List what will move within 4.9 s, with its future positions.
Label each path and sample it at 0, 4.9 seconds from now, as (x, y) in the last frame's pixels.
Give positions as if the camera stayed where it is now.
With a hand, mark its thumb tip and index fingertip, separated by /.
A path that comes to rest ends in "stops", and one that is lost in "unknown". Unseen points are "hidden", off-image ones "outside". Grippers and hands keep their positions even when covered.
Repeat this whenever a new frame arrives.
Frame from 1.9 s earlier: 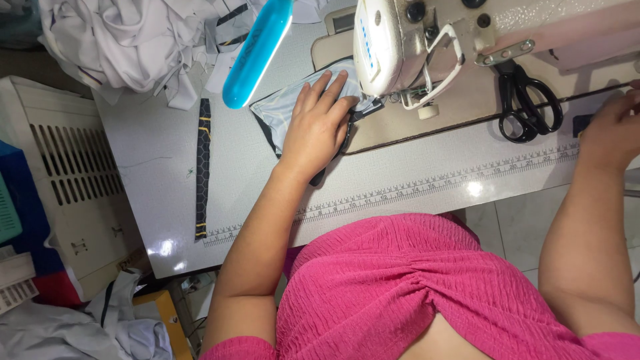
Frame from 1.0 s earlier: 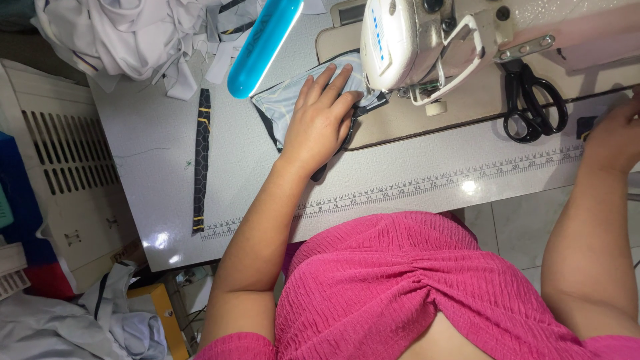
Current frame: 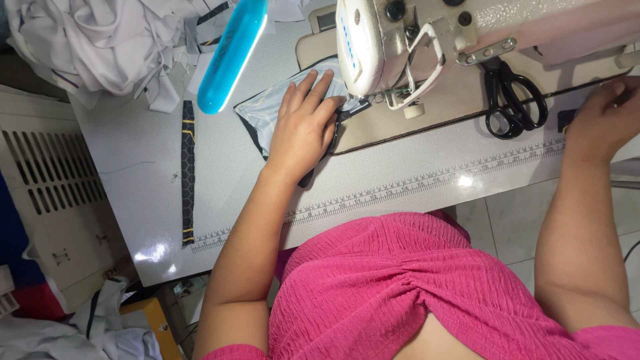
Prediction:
black and yellow patterned fabric piece with pale blue reverse: (296, 111) (309, 131)
left hand: (332, 120)/(340, 103) (342, 155)/(347, 128)

